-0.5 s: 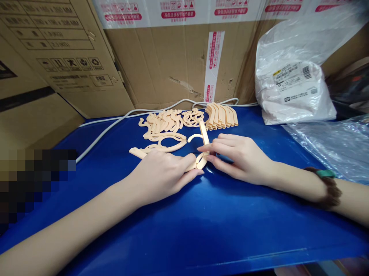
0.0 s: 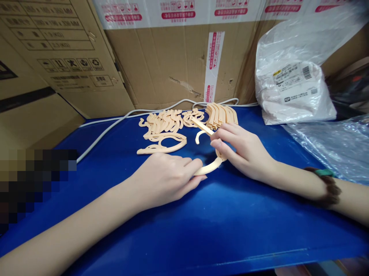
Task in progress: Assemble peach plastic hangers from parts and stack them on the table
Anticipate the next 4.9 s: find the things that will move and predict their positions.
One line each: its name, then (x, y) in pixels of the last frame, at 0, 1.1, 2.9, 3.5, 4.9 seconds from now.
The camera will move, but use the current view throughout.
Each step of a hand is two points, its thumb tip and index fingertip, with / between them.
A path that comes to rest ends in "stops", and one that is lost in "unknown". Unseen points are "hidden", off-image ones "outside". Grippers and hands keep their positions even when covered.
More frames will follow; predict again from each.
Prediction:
peach folding hanger with hook: (212, 152) (215, 150) (217, 142) (217, 142) (219, 140)
small peach hanger clip: (146, 123) (146, 123) hidden (150, 121) (151, 108)
left hand: (204, 174)/(191, 174) (194, 160)/(199, 154) unknown
right hand: (212, 144)/(214, 150) (216, 140)/(212, 142) (206, 157)/(206, 155) stops

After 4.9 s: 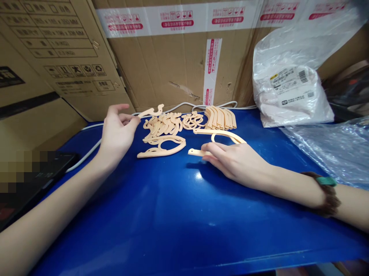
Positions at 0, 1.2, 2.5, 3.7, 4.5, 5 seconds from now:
peach folding hanger with hook: (216, 143) (217, 150) (216, 147) stops
small peach hanger clip: (151, 112) (192, 165) (184, 151) (186, 161) (187, 164) (186, 166)
left hand: (140, 119)/(131, 107) (202, 173)/(184, 168) (189, 153)/(179, 163) (192, 163)/(179, 163) (191, 166)/(177, 169) (192, 165)/(178, 169)
right hand: (205, 158)/(205, 155) (202, 165)/(206, 163) (202, 165)/(206, 163) (203, 166)/(209, 164) (202, 168)/(209, 169) (202, 169)/(207, 168)

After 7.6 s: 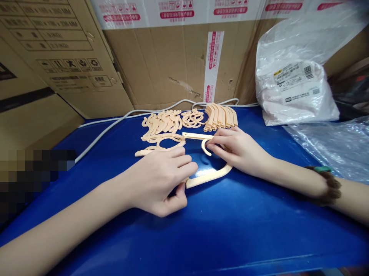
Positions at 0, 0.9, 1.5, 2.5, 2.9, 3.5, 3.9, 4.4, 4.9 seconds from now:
small peach hanger clip: (183, 182) (198, 152) (196, 157) (190, 164) stops
left hand: (181, 182)/(181, 186) (186, 162)/(189, 161) (195, 176)/(178, 167) (196, 172)/(184, 168) (198, 172)/(186, 167) (197, 172)/(186, 169) (196, 171)/(185, 170) (196, 170)/(188, 168) (195, 169)/(192, 165)
right hand: (209, 147)/(207, 151) (214, 144)/(212, 146) (214, 144)/(214, 144) (211, 147)/(208, 146) (212, 146)/(211, 146) (211, 147)/(209, 145) (210, 148)/(209, 147) (209, 148)/(209, 147) (209, 158)/(210, 160)

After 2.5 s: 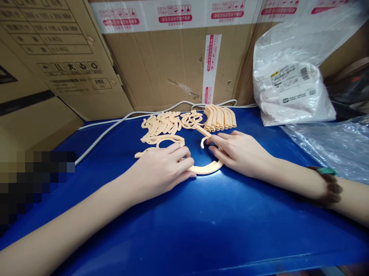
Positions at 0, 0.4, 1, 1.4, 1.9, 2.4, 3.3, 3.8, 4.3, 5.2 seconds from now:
peach folding hanger with hook: (208, 153) (207, 152) (207, 152) (206, 153) (206, 152) (206, 160) (204, 173) (191, 164) (190, 166) (195, 155)
small peach hanger clip: (189, 166) (189, 165) (190, 165) (190, 164) (189, 164) (189, 164) (200, 157) (198, 155) (197, 153) (204, 149)
left hand: (195, 173)/(184, 169) (197, 173)/(185, 168) (196, 173)/(185, 170) (195, 172)/(184, 171) (195, 171)/(187, 169) (194, 170)/(191, 166) (195, 175)/(195, 160) (188, 164)/(191, 167) (188, 162)/(193, 162) (180, 147)/(185, 147)
right hand: (210, 148)/(207, 147) (211, 147)/(210, 148) (210, 148)/(208, 146) (209, 149)/(208, 148) (208, 149)/(208, 148) (208, 159)/(209, 161) (207, 170)/(213, 173) (206, 163)/(206, 164) (205, 180)/(207, 177) (203, 169)/(205, 167)

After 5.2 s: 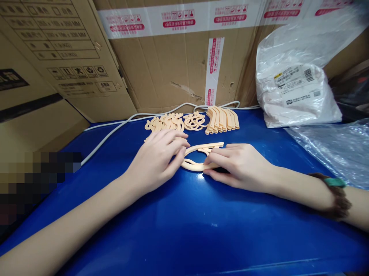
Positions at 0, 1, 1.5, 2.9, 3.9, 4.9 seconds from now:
peach folding hanger with hook: (199, 157) (199, 158) (199, 158) (206, 161) (206, 164) (209, 163)
small peach hanger clip: (208, 150) (209, 150) (208, 150) (212, 151) (216, 151) (216, 151)
small peach hanger clip: (151, 126) (150, 129) (150, 111) (226, 160) (243, 177) (243, 157)
left hand: (183, 149)/(188, 149) (155, 132)/(151, 135) (148, 119)/(147, 123) (206, 176)/(212, 169) (207, 181)/(208, 166) (210, 186)/(206, 176)
right hand: (207, 171)/(208, 169) (207, 171)/(208, 171) (207, 172)/(209, 171) (228, 151)/(222, 149) (229, 194)/(214, 167) (239, 165)/(241, 163)

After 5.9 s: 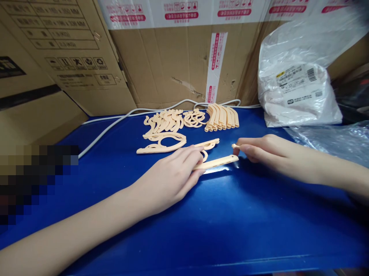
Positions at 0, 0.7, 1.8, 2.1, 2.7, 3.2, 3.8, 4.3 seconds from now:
small peach hanger clip: (209, 146) (209, 145) (208, 146) (208, 149) (208, 150) (209, 152) stops
small peach hanger clip: (238, 149) (244, 151) (240, 154) (239, 156) (237, 158) (242, 162) (244, 166) (244, 166)
left hand: (203, 169)/(203, 169) (204, 172)/(208, 168) (208, 173)/(210, 173) (209, 173)/(209, 174) (209, 174)/(211, 173) (208, 177)/(209, 175) (208, 181)/(212, 173) (208, 181)/(211, 173)
right hand: (239, 150)/(242, 164) (232, 161)/(238, 171) (228, 161)/(237, 171) (229, 161)/(242, 169) (230, 163)/(238, 166) (231, 166)/(246, 170) (230, 171)/(254, 175) (231, 171)/(250, 174)

